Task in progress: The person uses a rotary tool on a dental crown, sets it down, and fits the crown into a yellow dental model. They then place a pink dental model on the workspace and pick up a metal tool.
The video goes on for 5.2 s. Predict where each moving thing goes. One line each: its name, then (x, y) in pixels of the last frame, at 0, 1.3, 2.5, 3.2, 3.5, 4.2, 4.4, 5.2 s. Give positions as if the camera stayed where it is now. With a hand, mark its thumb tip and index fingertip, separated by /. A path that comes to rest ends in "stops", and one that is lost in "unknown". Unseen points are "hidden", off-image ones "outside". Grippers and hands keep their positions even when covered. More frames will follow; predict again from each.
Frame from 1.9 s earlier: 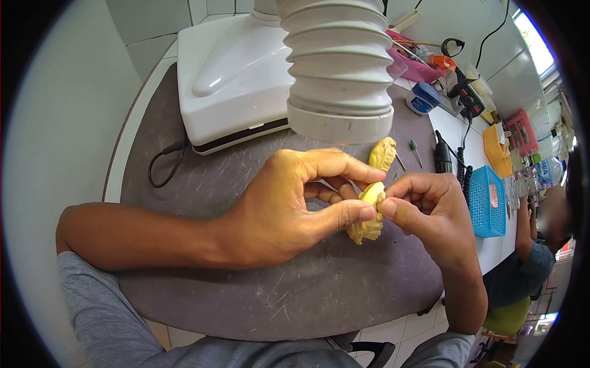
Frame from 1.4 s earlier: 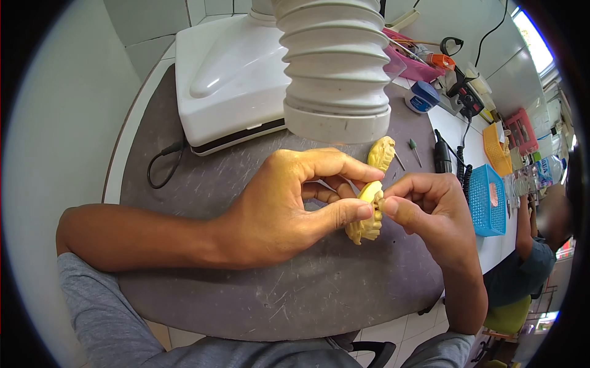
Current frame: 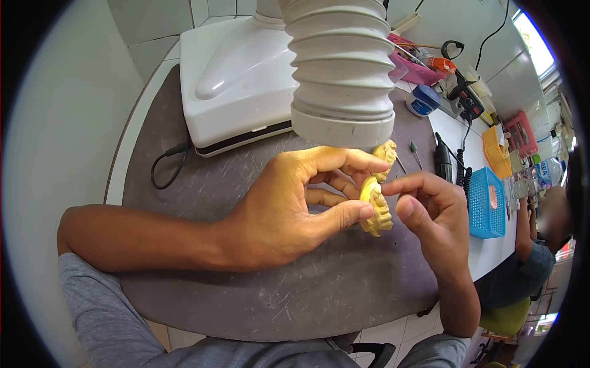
yellow full-arch dental model: (376, 207) (381, 215) (381, 214) (391, 206) (388, 208) (400, 209) (404, 208) (397, 221)
small dental crown: (377, 189) (379, 202) (373, 208) (374, 222) (370, 226) (364, 205) (371, 196) hidden
left hand: (370, 213)/(380, 171) (369, 232)/(377, 194) (371, 207)/(367, 198) (358, 230)/(377, 205) (361, 239)/(373, 218) (370, 231)/(380, 175) (369, 217)/(379, 177) (361, 222)/(379, 207)
right hand: (387, 208)/(384, 197) (377, 235)/(393, 206) (380, 235)/(393, 198) (400, 226)/(406, 169) (399, 229)/(404, 171) (401, 240)/(416, 182) (398, 248)/(425, 187) (391, 253)/(419, 194)

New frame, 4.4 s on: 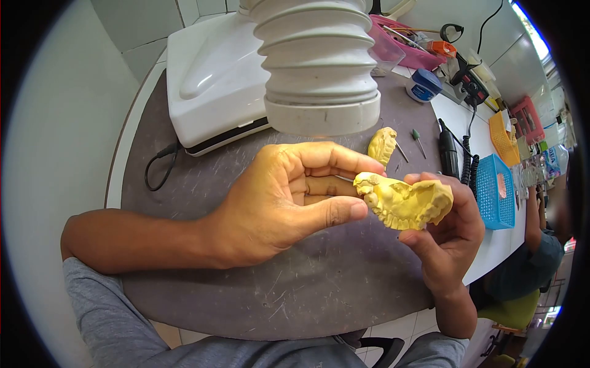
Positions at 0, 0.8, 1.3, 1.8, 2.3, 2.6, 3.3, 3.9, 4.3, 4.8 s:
yellow full-arch dental model: (403, 201) (395, 215) (376, 224) (382, 214) (508, 188) (501, 191) hidden hidden hidden hidden
yellow crescent-shaped dental model: (382, 145) (382, 145) (382, 145) (382, 145) (382, 145) (382, 145) (382, 145) (395, 152) (375, 165) (372, 166)
small dental crown: (366, 189) hidden hidden (358, 225) hidden hidden hidden hidden (357, 169) (356, 173)
left hand: (362, 212)/(375, 168) (355, 217)/(374, 200) (347, 249)/(356, 235) (349, 232)/(351, 218) (354, 222)/(360, 219) (365, 216)/(363, 209) (361, 198)/(368, 186) (349, 167)/(356, 156) (348, 163)/(350, 155) (348, 174)/(348, 158)
right hand: (397, 244)/(426, 177) (390, 250)/(419, 184) (389, 249)/(400, 204) (382, 248)/(391, 235) (513, 200)/(514, 192) (508, 204)/(508, 196) (447, 160)/(435, 133) (402, 147)/(387, 132) (374, 186)/(358, 145) (367, 190)/(364, 151)

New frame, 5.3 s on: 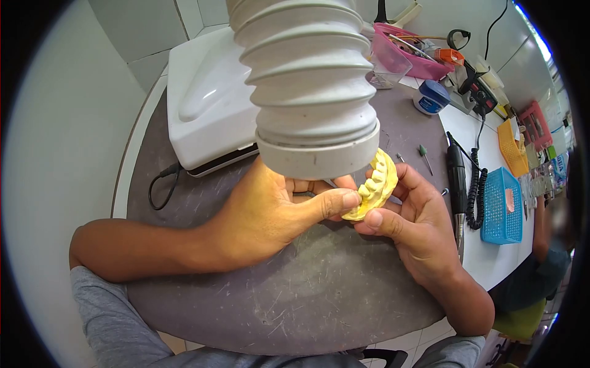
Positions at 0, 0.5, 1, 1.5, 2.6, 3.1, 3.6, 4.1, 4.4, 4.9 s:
yellow crescent-shaped dental model: (377, 186) (373, 188) (373, 188) (381, 184) (358, 215) (359, 211) (534, 200) (536, 230) (531, 231) (531, 222)
left hand: (350, 199)/(349, 187) (353, 192)/(353, 189) (353, 194)/(352, 190) (355, 201)/(354, 183) (342, 229)/(352, 209) (344, 228)/(348, 205) (344, 243)/(366, 208) (347, 243)/(365, 226) (348, 239)/(370, 227) (366, 232)/(373, 216)
right hand: (367, 213)/(369, 172) (369, 207)/(372, 153) (368, 208)/(373, 155) (360, 212)/(386, 155) (374, 229)/(367, 212) (377, 224)/(371, 206) (536, 222)/(538, 205) (537, 232)/(536, 231) (532, 232)/(532, 232) (532, 226)/(534, 226)

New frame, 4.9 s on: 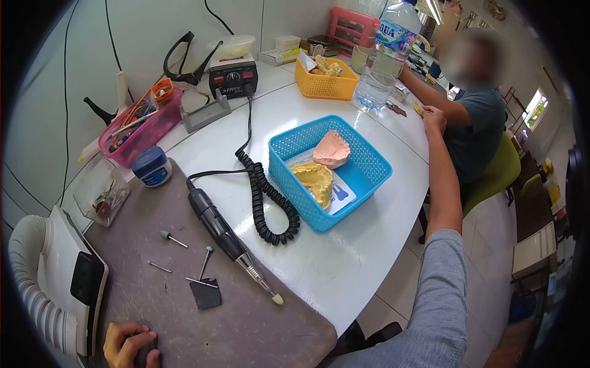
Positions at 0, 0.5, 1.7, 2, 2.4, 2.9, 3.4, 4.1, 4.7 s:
left hand: (154, 348)/(149, 336) (159, 356)/(150, 343) (166, 359)/(163, 350) (166, 360)/(162, 350) (165, 359)/(161, 349) (167, 363)/(161, 354) unknown
right hand: (421, 110)/(424, 107) (422, 114)/(431, 105) (427, 125)/(428, 127) (426, 125)/(426, 125) (418, 125)/(420, 122) (421, 123)/(423, 120) (423, 123)/(429, 123) (417, 128)/(419, 124) (425, 136)/(435, 126)

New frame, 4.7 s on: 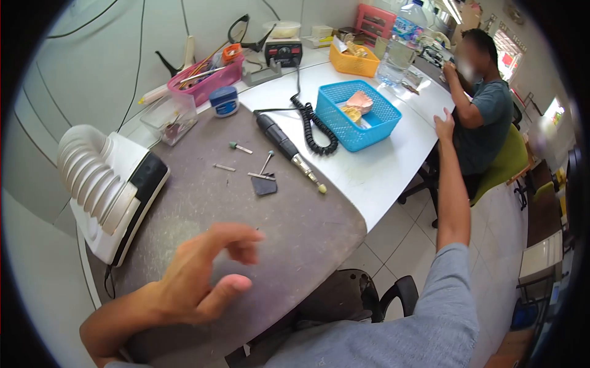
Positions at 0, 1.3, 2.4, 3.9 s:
yellow full-arch dental model: (350, 112) (350, 112) (350, 112) (430, 101)
left hand: (256, 293)/(252, 236) (224, 260)/(230, 242) stops
right hand: (436, 113)/(444, 106) (280, 253)/(281, 236) (413, 109)/(406, 103) (434, 100)/(437, 101)

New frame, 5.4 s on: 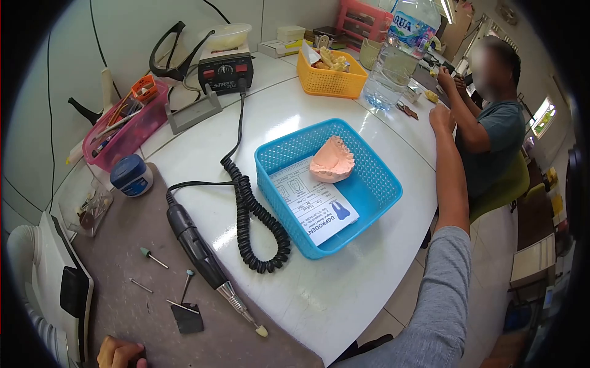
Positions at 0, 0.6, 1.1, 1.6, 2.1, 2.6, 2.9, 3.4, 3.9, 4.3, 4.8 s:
pink dental model: (332, 160) (332, 160) (332, 160) (331, 161) (332, 159) (153, 350) (161, 344) (160, 345) (147, 344) (134, 337) (145, 348)
slim metal hand tool: (117, 122) (117, 122) (117, 122) (117, 122) (117, 122) (117, 122) (117, 122) (110, 128) (88, 74) (48, 283) outside
left hand: (144, 359)/(137, 347) (149, 360)/(141, 350) (155, 365)/(144, 357) (147, 365)/(141, 359) outside/(140, 364) outside outside/(145, 364) outside outside/(122, 357) (152, 365)/(110, 342) outside/(123, 350)
right hand: (436, 109)/(438, 108) (430, 110)/(433, 111) (430, 120)/(431, 121) (345, 174)/(339, 154) (337, 175)/(344, 165) outside (70, 158)/(79, 143) (116, 122)/(119, 114) (93, 98)/(98, 82) (48, 297)/(31, 274) outside

